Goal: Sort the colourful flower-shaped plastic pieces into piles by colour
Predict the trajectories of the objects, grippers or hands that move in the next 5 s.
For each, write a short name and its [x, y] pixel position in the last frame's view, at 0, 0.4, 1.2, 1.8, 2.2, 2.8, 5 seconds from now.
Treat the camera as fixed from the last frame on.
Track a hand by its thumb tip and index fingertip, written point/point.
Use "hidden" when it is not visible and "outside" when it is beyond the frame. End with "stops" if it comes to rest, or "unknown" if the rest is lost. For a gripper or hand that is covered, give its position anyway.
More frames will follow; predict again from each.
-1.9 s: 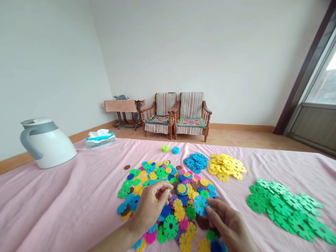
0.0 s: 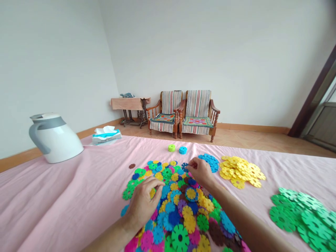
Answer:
large blue flower piece: [185, 167] [212, 163] hidden hidden hidden hidden hidden
large blue flower piece: [192, 195] [192, 195] [185, 199] [212, 172] [206, 155] hidden hidden
left hand: [161, 186]/[166, 188] [159, 184]/[163, 185] [159, 185]/[164, 187] [161, 186]/[166, 189] [162, 188]/[166, 191] [162, 189]/[167, 191] [180, 143]/[177, 141]
right hand: [190, 167]/[189, 169] [209, 164]/[206, 163] [196, 205]/[182, 201] [211, 172]/[209, 174] [208, 154]/[211, 152] [181, 194]/[179, 194] unknown

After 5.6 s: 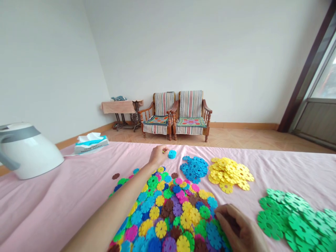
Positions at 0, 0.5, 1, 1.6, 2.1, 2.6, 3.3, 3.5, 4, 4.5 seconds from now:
large green flower piece: hidden hidden hidden hidden hidden [107, 205] [146, 209] [149, 209] [149, 209] [162, 215]
left hand: [168, 153]/[171, 153] [160, 197]/[165, 201] [139, 206]/[144, 201] [144, 203]/[151, 201] [124, 189]/[129, 182] [148, 206]/[155, 199] [137, 197]/[142, 196] [139, 203]/[144, 199] [144, 198]/[149, 199] [157, 218]/[163, 208]
right hand: [216, 215]/[215, 222] [217, 215]/[215, 220] [218, 219]/[214, 211] [215, 225]/[209, 214] [216, 223]/[211, 214] [216, 221]/[211, 213] [215, 222]/[211, 215] stops

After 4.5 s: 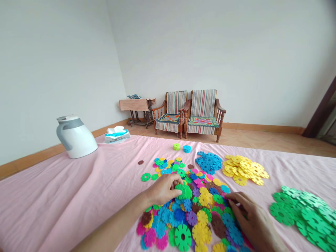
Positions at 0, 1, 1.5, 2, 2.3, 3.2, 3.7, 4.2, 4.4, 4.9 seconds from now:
large green flower piece: [183, 191] [190, 197] [262, 182] hidden hidden hidden hidden hidden hidden hidden
large green flower piece: hidden hidden [187, 195] [187, 195] [186, 196] [265, 190] hidden hidden hidden hidden
left hand: [179, 193]/[183, 187] [187, 199]/[194, 188] [175, 178]/[178, 177] [176, 182]/[178, 183] [188, 207]/[189, 194] [192, 206]/[197, 208] [191, 205]/[196, 208] [190, 205]/[195, 208] [190, 204]/[195, 208] [166, 177]/[172, 180]
right hand: [229, 200]/[224, 198] [201, 206]/[198, 203] [267, 184]/[264, 181] [268, 185]/[264, 180] [203, 206]/[194, 191] [270, 186]/[264, 185] [300, 188]/[291, 184] [241, 193]/[236, 189] [232, 190]/[228, 186] [187, 176]/[177, 171]

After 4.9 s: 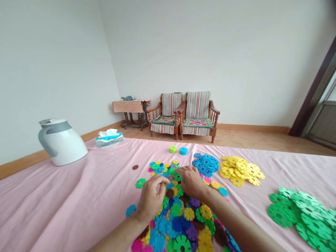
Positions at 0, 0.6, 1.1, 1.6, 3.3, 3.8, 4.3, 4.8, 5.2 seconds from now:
large green flower piece: [177, 176] [217, 176] [316, 194] hidden hidden hidden hidden hidden hidden
large green flower piece: [182, 246] [182, 246] [182, 246] [182, 246] [182, 246] [183, 249] [234, 193] [321, 201] hidden
left hand: [163, 183]/[169, 185] [164, 184]/[171, 186] [165, 183]/[171, 184] [160, 181]/[167, 182] [157, 179]/[164, 180] [157, 179]/[164, 180] [158, 178]/[163, 179] [158, 178]/[163, 179] [154, 176]/[161, 177]
right hand: [184, 180]/[175, 175] [216, 175]/[212, 174] [317, 189]/[315, 192] [250, 182]/[245, 180] unknown

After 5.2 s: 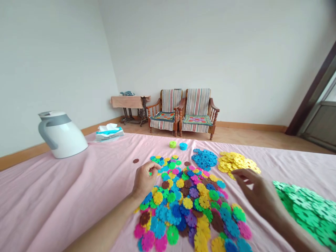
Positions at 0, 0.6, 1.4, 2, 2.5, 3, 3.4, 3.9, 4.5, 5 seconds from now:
large green flower piece: hidden hidden hidden hidden hidden hidden [146, 194] [146, 191] [172, 187] [186, 195]
left hand: [155, 169]/[161, 170] [152, 168]/[158, 168] [154, 168]/[160, 170] [154, 169]/[159, 170] [149, 164]/[154, 164] [144, 163]/[150, 163] [155, 172]/[160, 175] [146, 200]/[149, 189] [168, 188]/[170, 186] [182, 194]/[184, 194]
right hand: [237, 178]/[231, 177] [164, 197]/[159, 193] unknown

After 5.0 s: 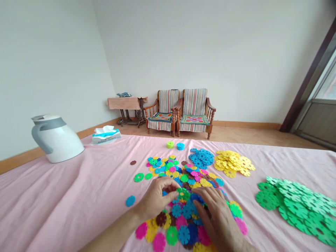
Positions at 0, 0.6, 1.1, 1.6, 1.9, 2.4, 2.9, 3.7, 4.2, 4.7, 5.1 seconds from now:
large green flower piece: [183, 195] [230, 173] [288, 182] hidden hidden hidden hidden hidden hidden hidden hidden
large green flower piece: [161, 215] [161, 215] [161, 215] [161, 215] [161, 215] [161, 215] [160, 218] [192, 184] [294, 183] hidden hidden
left hand: [179, 194]/[181, 193] [166, 178]/[168, 180] [165, 177]/[166, 179] [165, 178]/[167, 181] [163, 176]/[165, 180] [162, 175]/[164, 179] [161, 175]/[164, 179] [162, 175]/[163, 178] [162, 175]/[163, 178] [163, 176]/[164, 180] [163, 178]/[167, 178]
right hand: [197, 203]/[191, 196] [235, 174]/[233, 173] [296, 179]/[294, 180] [247, 173]/[243, 170] [176, 234]/[169, 218] [182, 222]/[180, 208] [161, 226]/[159, 221] [200, 185]/[196, 189] [303, 180]/[300, 182] unknown

